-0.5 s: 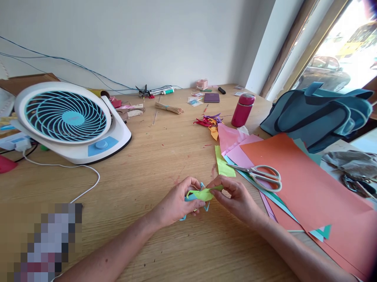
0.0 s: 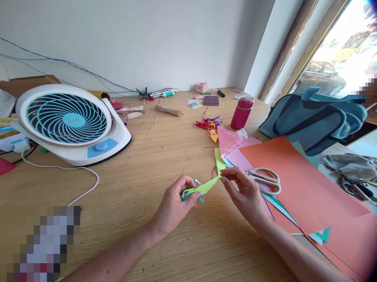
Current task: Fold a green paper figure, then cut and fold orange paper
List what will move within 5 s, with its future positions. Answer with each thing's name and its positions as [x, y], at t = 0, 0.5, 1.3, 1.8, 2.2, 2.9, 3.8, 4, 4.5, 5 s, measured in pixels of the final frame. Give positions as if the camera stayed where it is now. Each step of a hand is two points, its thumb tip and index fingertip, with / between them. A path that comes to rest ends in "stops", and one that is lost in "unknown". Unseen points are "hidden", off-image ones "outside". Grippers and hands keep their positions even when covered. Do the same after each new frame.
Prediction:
green and blue paper figure: [200, 190] [201, 192] [204, 196] [204, 198] [204, 196] [206, 192] [204, 190] [203, 194] [201, 198] [201, 198]
left hand: [201, 192]/[194, 192] [202, 195]/[197, 193] [211, 207]/[199, 196] [208, 208]/[202, 197] [209, 204]/[202, 190] [203, 203]/[202, 179] [205, 208]/[199, 175] [203, 212]/[199, 176] [193, 232]/[207, 216] [198, 226]/[205, 224]
right hand: [222, 178]/[220, 176] [219, 181]/[221, 189] [211, 187]/[210, 198] [208, 190]/[208, 201] [209, 188]/[209, 198] [211, 184]/[208, 191] [207, 187]/[208, 191] [207, 193]/[207, 197] [209, 191]/[197, 186] [205, 195]/[201, 187]

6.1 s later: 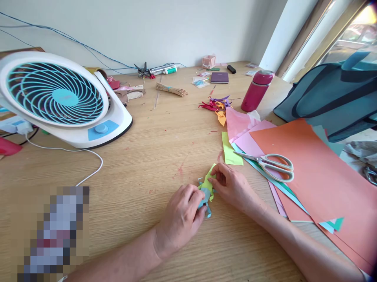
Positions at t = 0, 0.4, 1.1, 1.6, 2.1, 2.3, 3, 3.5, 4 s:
left hand: [201, 206]/[205, 203] [203, 204]/[202, 202] [199, 198]/[203, 195] [201, 198]/[205, 195] [200, 196]/[205, 194] [199, 196]/[204, 193] [200, 195]/[203, 191] stops
right hand: [212, 178]/[214, 178] [217, 182]/[221, 185] [216, 193]/[209, 189] [217, 194]/[211, 189] [214, 193]/[211, 191] [216, 194]/[209, 189] [215, 193]/[209, 186] [212, 190]/[209, 189] [213, 190]/[210, 190]

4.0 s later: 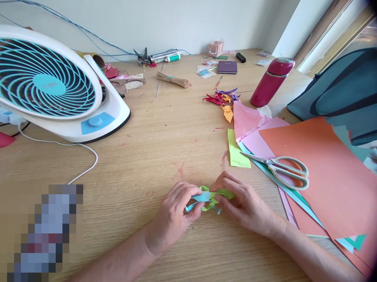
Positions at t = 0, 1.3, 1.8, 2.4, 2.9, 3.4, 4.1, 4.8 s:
green and blue paper figure: [211, 197] [207, 202] [206, 205] [197, 192] [181, 130] [181, 129] [194, 157] [195, 159]
left hand: [200, 200]/[204, 196] [193, 209]/[195, 207] [190, 200]/[192, 199] [187, 180]/[186, 185] [170, 127]/[170, 131] [184, 140]/[177, 134] [186, 166]/[188, 158] [182, 165]/[189, 159]
right hand: [217, 198]/[213, 197] [229, 177]/[227, 164] [225, 200]/[231, 210] [230, 198]/[239, 207] [228, 190]/[228, 197] [188, 116]/[190, 114] [204, 152]/[199, 145] [202, 163]/[195, 155]

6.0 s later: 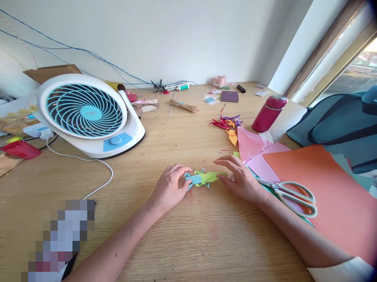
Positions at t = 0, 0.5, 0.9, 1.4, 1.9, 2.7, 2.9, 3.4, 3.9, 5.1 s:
green and blue paper figure: [204, 179] [202, 179] [202, 179] [198, 176] [187, 149] [185, 141] stops
left hand: [189, 178]/[192, 172] [183, 170]/[186, 172] [179, 178]/[190, 178] [189, 192]/[189, 194] [185, 162]/[185, 162] [177, 155]/[179, 152] [181, 166]/[184, 166] [188, 180]/[187, 183] [188, 179]/[183, 185] [188, 180]/[185, 183]
right hand: [218, 175]/[213, 163] [221, 173]/[217, 165] [228, 200]/[221, 200] [222, 204]/[216, 205] [222, 205]/[215, 208] [222, 207]/[215, 208] [221, 210]/[214, 212] [218, 216]/[211, 219] [218, 215]/[216, 223] [218, 215]/[215, 220]

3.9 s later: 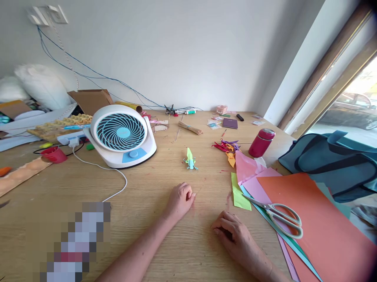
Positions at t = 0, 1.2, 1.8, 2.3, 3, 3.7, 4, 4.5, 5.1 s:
white-handled scissors: [274, 213] [274, 213] [274, 213] [274, 213] [274, 213] [274, 210] [269, 209] [272, 212] [279, 196]
left hand: [191, 194]/[187, 198] [191, 194]/[189, 196] [191, 195]/[189, 197] [191, 194]/[189, 198] [186, 169]/[189, 168] [186, 180]/[190, 176] [198, 206]/[203, 207] stops
right hand: [217, 228]/[214, 235] [216, 227]/[214, 232] [228, 218]/[222, 221] [255, 198]/[251, 195] [243, 206]/[235, 204] [254, 199]/[249, 196] [265, 204]/[261, 201] [275, 214]/[275, 212] [279, 200]/[282, 201]

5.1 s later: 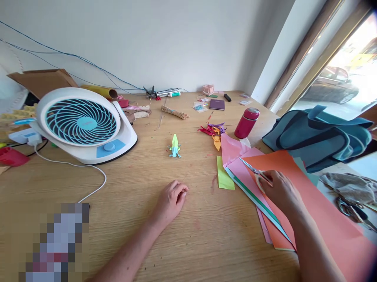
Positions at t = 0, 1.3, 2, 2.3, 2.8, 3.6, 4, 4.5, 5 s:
white-handled scissors: [259, 175] [266, 180] [266, 180] [266, 180] [265, 178] [309, 217] [316, 218] [316, 218] [357, 230]
orange paper sheet: [295, 196] [295, 196] [295, 196] [295, 196] [295, 196] [295, 196] [295, 196] [293, 197] [295, 178]
lime green paper scrap: [224, 175] [224, 175] [223, 185] stops
left hand: [182, 193]/[187, 194] [183, 193]/[187, 194] [183, 193]/[188, 194] [182, 194]/[187, 194] [183, 194]/[187, 195] [257, 167]/[252, 160] [266, 175]/[250, 157] [259, 161]/[253, 156] [250, 138]/[250, 135]
right hand: [259, 178]/[262, 179] [230, 186]/[225, 185] [232, 172]/[232, 167] [227, 172]/[226, 163] [265, 181]/[269, 182] [311, 226]/[309, 221] [316, 229]/[316, 223] [316, 228]/[319, 223] [349, 235]/[352, 229]

